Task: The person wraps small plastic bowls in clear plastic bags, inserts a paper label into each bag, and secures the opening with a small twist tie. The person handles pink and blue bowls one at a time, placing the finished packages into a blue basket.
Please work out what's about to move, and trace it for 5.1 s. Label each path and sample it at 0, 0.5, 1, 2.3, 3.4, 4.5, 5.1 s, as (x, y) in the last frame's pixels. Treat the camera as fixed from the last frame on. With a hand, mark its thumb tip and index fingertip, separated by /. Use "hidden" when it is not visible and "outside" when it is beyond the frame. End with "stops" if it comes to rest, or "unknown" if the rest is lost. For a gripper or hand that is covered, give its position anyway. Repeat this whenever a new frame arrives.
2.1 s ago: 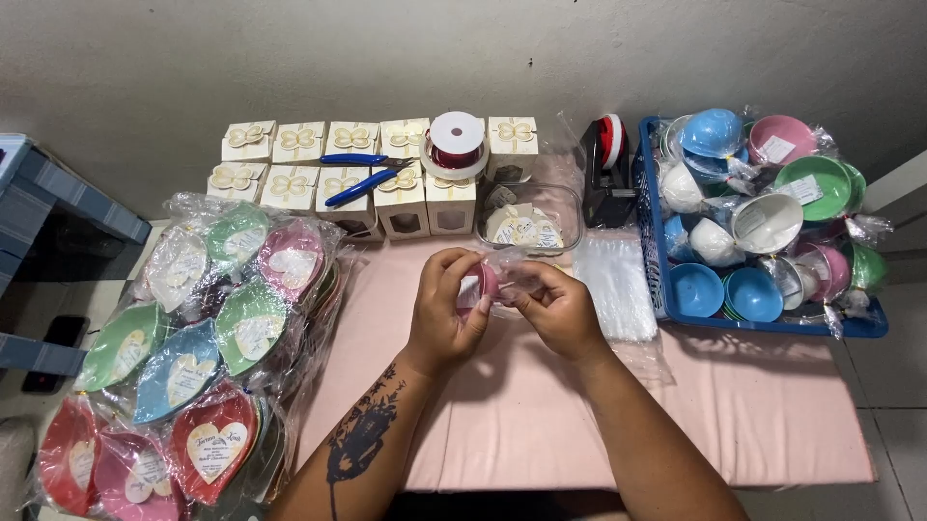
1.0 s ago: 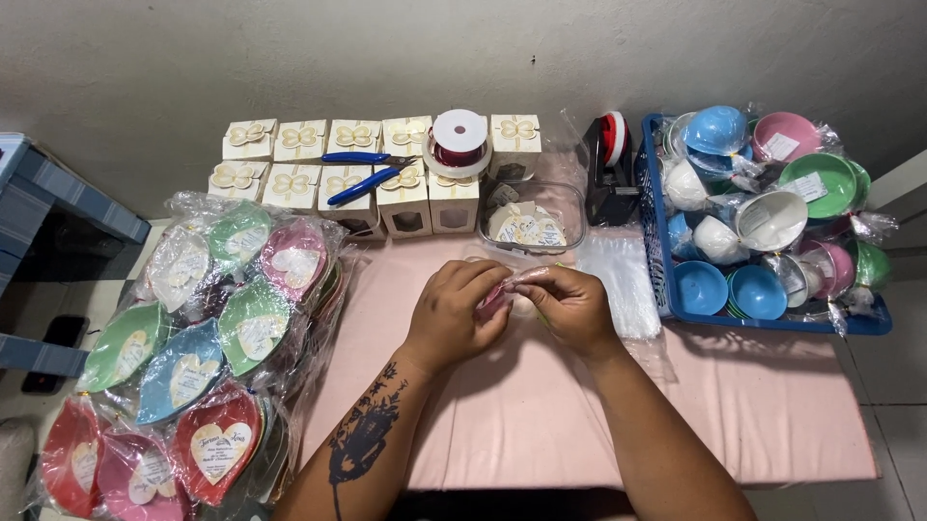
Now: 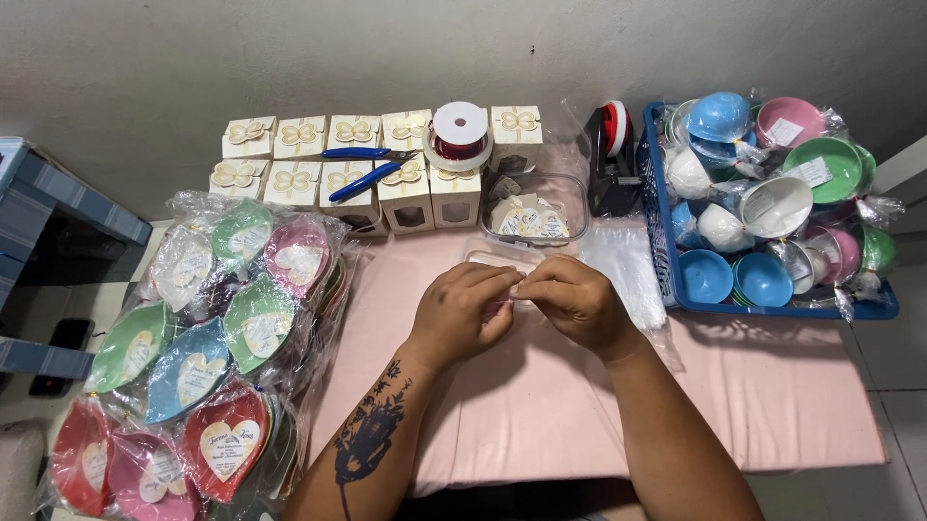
small pink bowl in a clear bag with label: (497, 302) (479, 287) (481, 292) (481, 292) (508, 329) (499, 301) (494, 300)
left hand: (509, 303)/(521, 279) (491, 279)/(504, 266) (497, 282)/(504, 265) (503, 278)/(507, 273) (508, 294)/(512, 325) (510, 295)/(511, 277) (505, 291)/(502, 278)
right hand: (522, 286)/(514, 295) (520, 286)/(528, 256) (511, 274)/(510, 270) (514, 282)/(507, 278) (525, 313)/(526, 312) (515, 291)/(512, 283) (514, 292)/(505, 269)

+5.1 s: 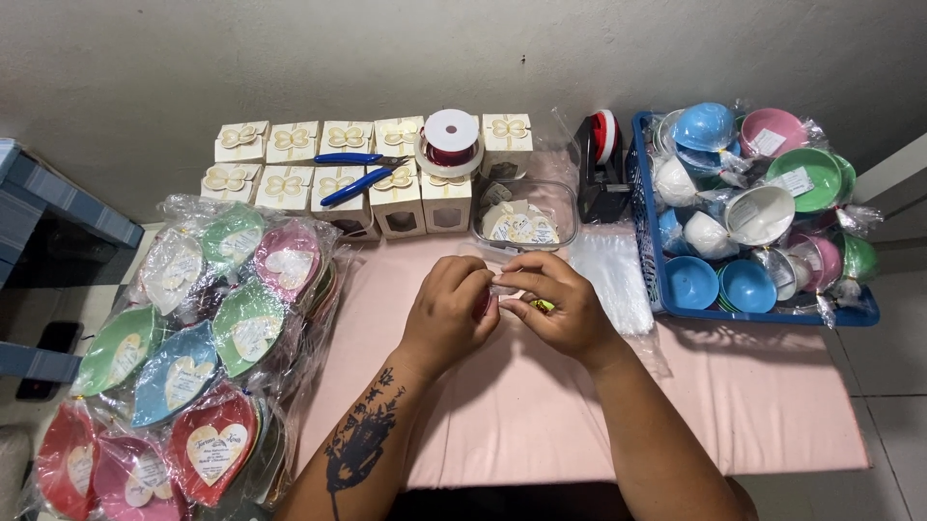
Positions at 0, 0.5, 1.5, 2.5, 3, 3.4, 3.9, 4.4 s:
small pink bowl in a clear bag with label: (484, 304) (495, 301) (502, 253) (483, 289) (483, 282) (496, 273) (484, 323) (512, 240)
left hand: (496, 295)/(492, 282) (496, 292)/(500, 280) (469, 286)/(484, 286) (495, 291)/(500, 275) (494, 292)/(478, 241) (507, 297)/(502, 289) (505, 331)/(496, 297) (401, 241)/(443, 224)
right hand: (503, 297)/(495, 274) (512, 288)/(509, 281) (535, 272)/(536, 269) (508, 289)/(504, 291) (510, 284)/(504, 285) (521, 275)/(516, 274) (509, 300)/(503, 303) (551, 259)/(551, 261)

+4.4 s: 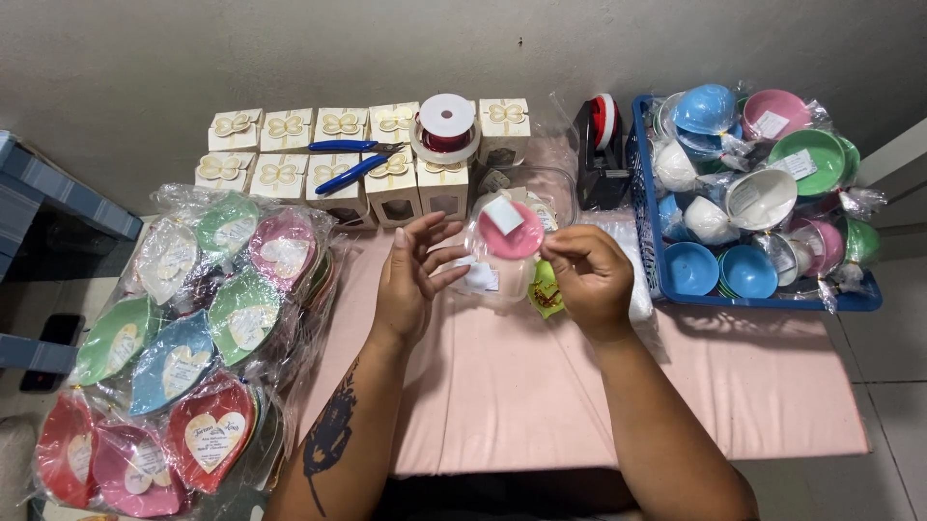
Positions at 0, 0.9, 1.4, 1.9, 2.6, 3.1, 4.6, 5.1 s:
small pink bowl in a clear bag with label: (510, 229) (479, 323) (494, 330) (499, 327) (504, 325) (505, 325) (490, 316) (495, 317)
left hand: (398, 230)/(440, 213) (505, 315)/(501, 296) (512, 307)/(505, 309) (506, 293)/(506, 304) (511, 291)/(509, 303) (510, 291)/(510, 301) (490, 276)/(494, 285) (499, 280)/(499, 288)
right hand: (549, 247)/(548, 249) (502, 296)/(497, 296) (506, 287)/(501, 286) (584, 227)/(584, 223) (551, 292)/(551, 286) (549, 276)/(547, 273) (508, 276)/(502, 262) (512, 273)/(515, 274)

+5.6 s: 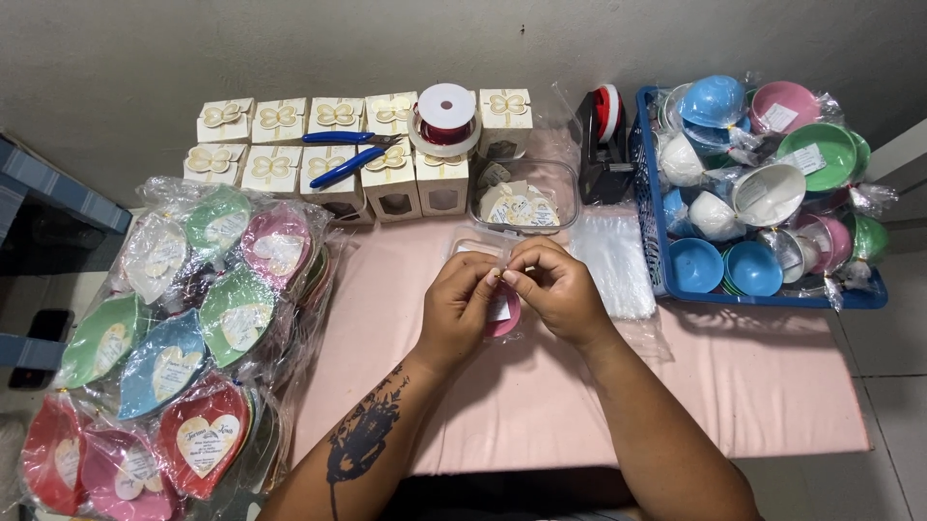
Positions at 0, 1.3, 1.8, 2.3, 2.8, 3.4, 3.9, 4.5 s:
small pink bowl in a clear bag with label: (501, 310) (496, 330) (499, 313) (499, 309) (501, 309) (493, 306) (496, 306) (501, 319)
small gold twist tie: (501, 272) (513, 292) (511, 277) (512, 276) (513, 280) (507, 277) (504, 277) hidden
left hand: (496, 270)/(509, 278) (511, 291)/(513, 308) (503, 277)/(499, 270) (505, 280)/(508, 275) (503, 282)/(510, 277) (502, 282)/(502, 272) (502, 280)/(502, 273) (507, 287)/(509, 281)
right hand: (507, 272)/(511, 274) (519, 291)/(517, 285) (518, 283)/(521, 274) (516, 275)/(519, 263) (514, 274)/(516, 262) (512, 276)/(514, 271) (506, 277)/(508, 274) (515, 270)/(510, 258)

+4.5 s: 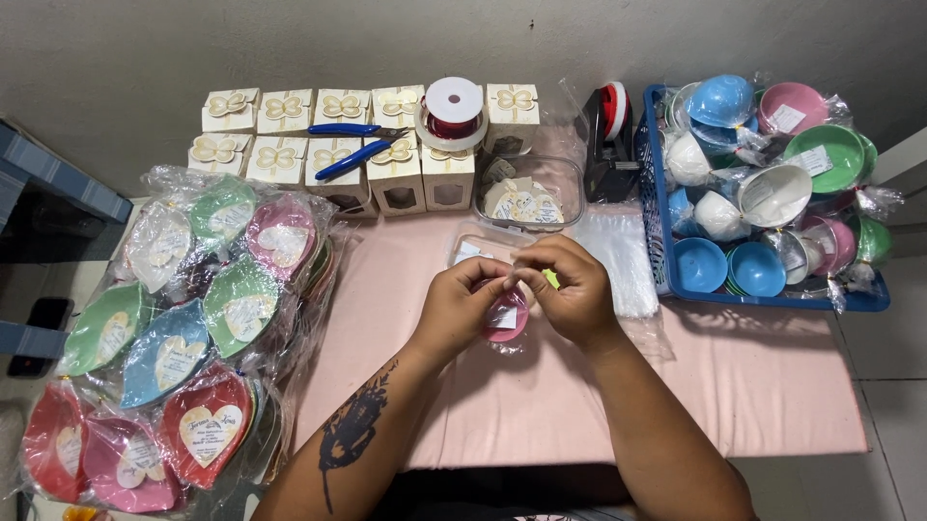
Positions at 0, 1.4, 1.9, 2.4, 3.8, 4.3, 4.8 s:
small pink bowl in a clear bag with label: (504, 316) (496, 310) (494, 306) (497, 302) stops
left hand: (510, 283)/(512, 277) (504, 269)/(504, 269) (505, 266)/(500, 261) (501, 268)/(497, 269) (499, 272)/(498, 269) (503, 273)/(501, 273) (507, 275)/(506, 268)
right hand: (519, 266)/(515, 255) (513, 269)/(515, 267) (518, 265)/(518, 265) (515, 265)/(514, 261) (513, 271)/(517, 271) stops

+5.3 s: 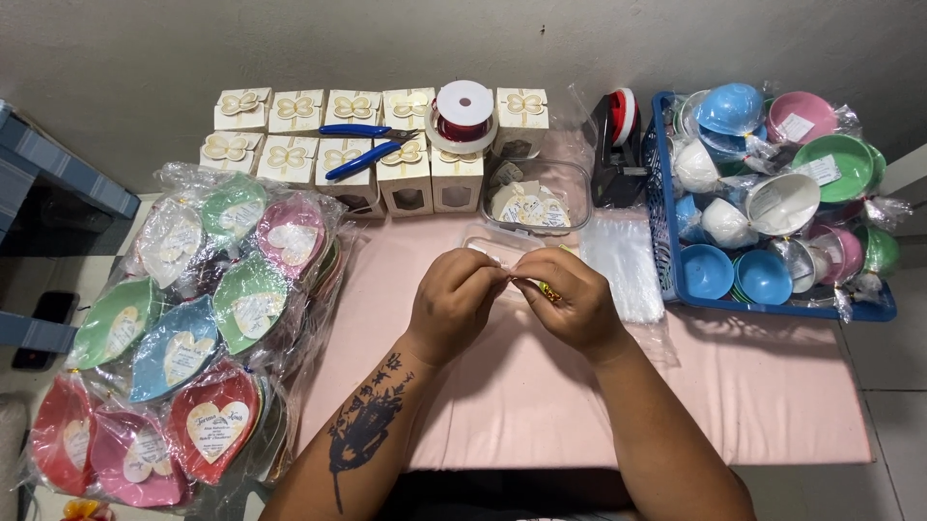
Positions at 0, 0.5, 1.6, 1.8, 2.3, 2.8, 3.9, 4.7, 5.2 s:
small pink bowl in a clear bag with label: hidden hidden (502, 279) (512, 262) (558, 224) (659, 281) (868, 237) (883, 251) (883, 251)
left hand: (509, 274)/(503, 277) (512, 272)/(514, 270) (476, 260)/(476, 229) (458, 262)/(459, 231) (462, 258)/(477, 250) (461, 257)/(476, 254) (463, 256)/(478, 255) (475, 266)/(485, 261) (550, 332)/(560, 318)
right hand: (516, 278)/(512, 274) (527, 268)/(524, 266) (534, 273)/(537, 289) (551, 257)/(547, 274) (595, 237)/(591, 251) (705, 295)/(703, 298) (878, 275)/(893, 264) (809, 331)/(798, 317) (639, 342)/(641, 327)

